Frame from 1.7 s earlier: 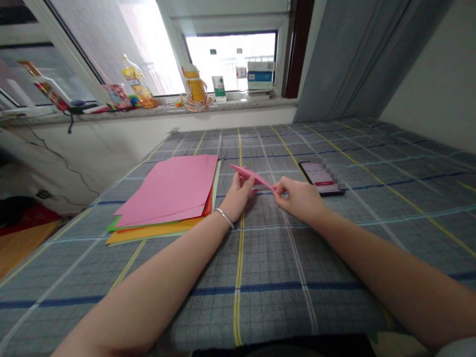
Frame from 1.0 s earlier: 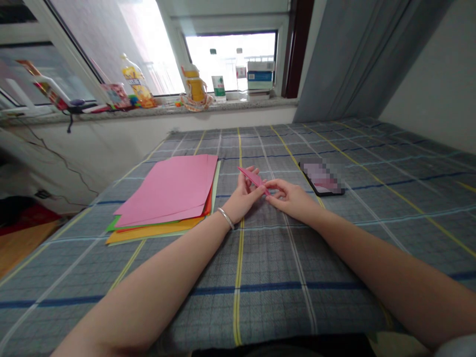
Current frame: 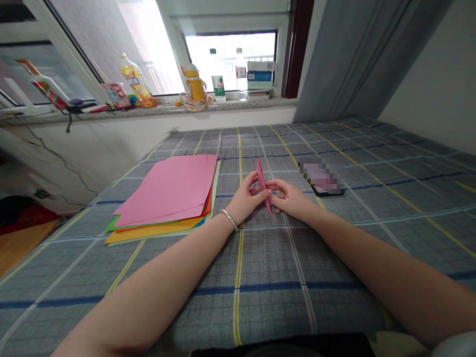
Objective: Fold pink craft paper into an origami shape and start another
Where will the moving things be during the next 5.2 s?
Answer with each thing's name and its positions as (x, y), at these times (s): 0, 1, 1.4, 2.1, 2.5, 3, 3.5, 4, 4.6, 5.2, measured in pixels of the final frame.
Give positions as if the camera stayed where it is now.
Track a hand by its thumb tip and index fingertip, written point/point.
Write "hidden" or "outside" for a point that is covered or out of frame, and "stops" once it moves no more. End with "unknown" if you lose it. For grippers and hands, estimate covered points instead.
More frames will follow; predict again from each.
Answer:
folded pink origami paper: (263, 183) (267, 183) (271, 187) (270, 200) stops
left hand: (273, 192)/(264, 172) (274, 191)/(267, 171) (270, 195)/(270, 172) (257, 200)/(270, 185) (259, 200)/(269, 194) (256, 203)/(266, 198) (268, 201)/(269, 194) (270, 203)/(269, 190) (270, 203)/(267, 197) (267, 205)/(256, 207)
right hand: (267, 198)/(263, 189) (271, 196)/(266, 181) (275, 188)/(268, 177) (280, 192)/(267, 187) (280, 197)/(268, 192) (276, 196)/(270, 191) (271, 205)/(269, 191) (269, 210)/(271, 193) (267, 208)/(282, 203) (266, 207)/(284, 203)

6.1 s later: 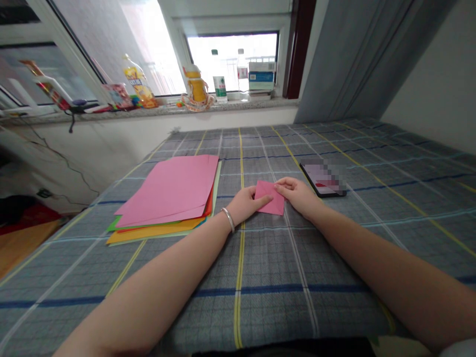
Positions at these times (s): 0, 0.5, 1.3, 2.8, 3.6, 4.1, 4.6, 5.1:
folded pink origami paper: (270, 197) (271, 203) (272, 188) (267, 184) (270, 187) (271, 189) (273, 188) (273, 197)
left hand: (273, 195)/(269, 198) (266, 185)/(264, 195) (276, 198)/(271, 197) (254, 179)/(254, 183) (268, 189)/(269, 186) (267, 189)/(268, 190) (265, 186)/(265, 188) (257, 180)/(258, 181)
right hand: (273, 187)/(274, 188) (271, 188)/(276, 193) (278, 178)/(279, 186) (273, 193)/(270, 190) (272, 190)/(271, 190) (271, 192)/(271, 191) (275, 186)/(276, 188) (281, 178)/(284, 180)

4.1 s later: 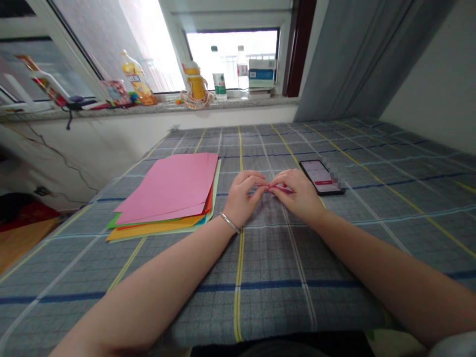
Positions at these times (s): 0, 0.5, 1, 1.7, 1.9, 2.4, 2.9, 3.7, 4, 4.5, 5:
folded pink origami paper: (271, 186) (272, 186) (272, 194) (273, 197) (275, 197) (274, 195) (273, 190) (275, 194) (275, 192) (272, 196) (276, 190)
left hand: (267, 186)/(267, 187) (264, 184)/(265, 186) (257, 178)/(258, 179) (257, 197)/(258, 193) (261, 199)/(259, 192) (257, 199)/(254, 194) (251, 191)/(249, 192) (264, 194)/(268, 184) (264, 192)/(267, 186) (263, 192)/(264, 187) (263, 191)/(260, 190)
right hand: (270, 189)/(271, 189) (274, 183)/(275, 185) (280, 176)/(283, 177) (287, 192)/(291, 191) (287, 201)/(292, 192) (292, 201)/(295, 196) (295, 192)/(295, 193) (278, 190)/(276, 187) (277, 192)/(281, 194) (278, 193)/(282, 196) (285, 189)/(287, 181)

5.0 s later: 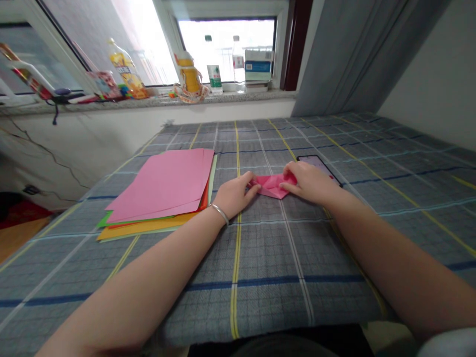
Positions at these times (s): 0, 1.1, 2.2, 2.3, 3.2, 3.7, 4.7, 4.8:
folded pink origami paper: (273, 185) (271, 176) (267, 188) (266, 189) (268, 192) stops
left hand: (259, 187)/(256, 185) (252, 182)/(253, 181) (241, 178)/(238, 185) (240, 179)/(237, 186) (260, 189)/(262, 179) (263, 190)/(263, 179) (251, 202)/(254, 186) (250, 202)/(252, 186)
right hand: (282, 185)/(284, 176) (291, 182)/(289, 175) (285, 180)/(294, 189) (285, 180)/(294, 189) (273, 191)/(282, 191) (268, 197)/(278, 190) (283, 200)/(283, 189) (285, 200)/(285, 190)

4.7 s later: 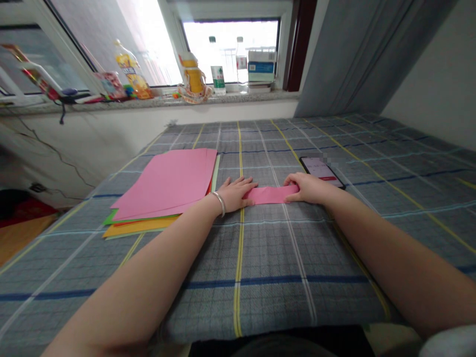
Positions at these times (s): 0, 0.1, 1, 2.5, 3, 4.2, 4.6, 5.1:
folded pink origami paper: (271, 194) (271, 194) (271, 180) (265, 173) (261, 176) (266, 183) (264, 175) (268, 186)
left hand: (254, 202)/(256, 185) (253, 202)/(254, 186) (249, 189)/(248, 187) (235, 160)/(234, 170) (261, 185)/(256, 165) (259, 184)/(261, 183) (248, 167)/(252, 168) (262, 187)/(259, 194)
right hand: (286, 200)/(286, 189) (287, 200)/(287, 190) (282, 188)/(282, 182) (292, 166)/(293, 170) (287, 168)/(285, 176) (280, 184)/(281, 186) (280, 181)/(283, 182) (272, 188)/(274, 190)

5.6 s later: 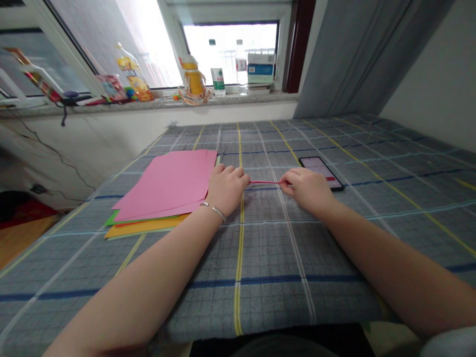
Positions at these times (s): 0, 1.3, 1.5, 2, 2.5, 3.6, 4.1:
folded pink origami paper: (265, 182) (266, 181) (272, 187) (268, 195) (269, 197) (267, 184) (265, 183)
left hand: (247, 180)/(244, 186) (255, 187)/(257, 188) (257, 192)/(262, 192) (260, 201)/(264, 204) (261, 204)/(263, 204) (243, 188)/(253, 183) (243, 183)/(248, 177)
right hand: (281, 183)/(283, 184) (286, 189)/(271, 186) (283, 192)/(274, 193) (278, 197)/(272, 205) (277, 199)/(273, 206) (287, 183)/(279, 179) (266, 203)/(277, 201)

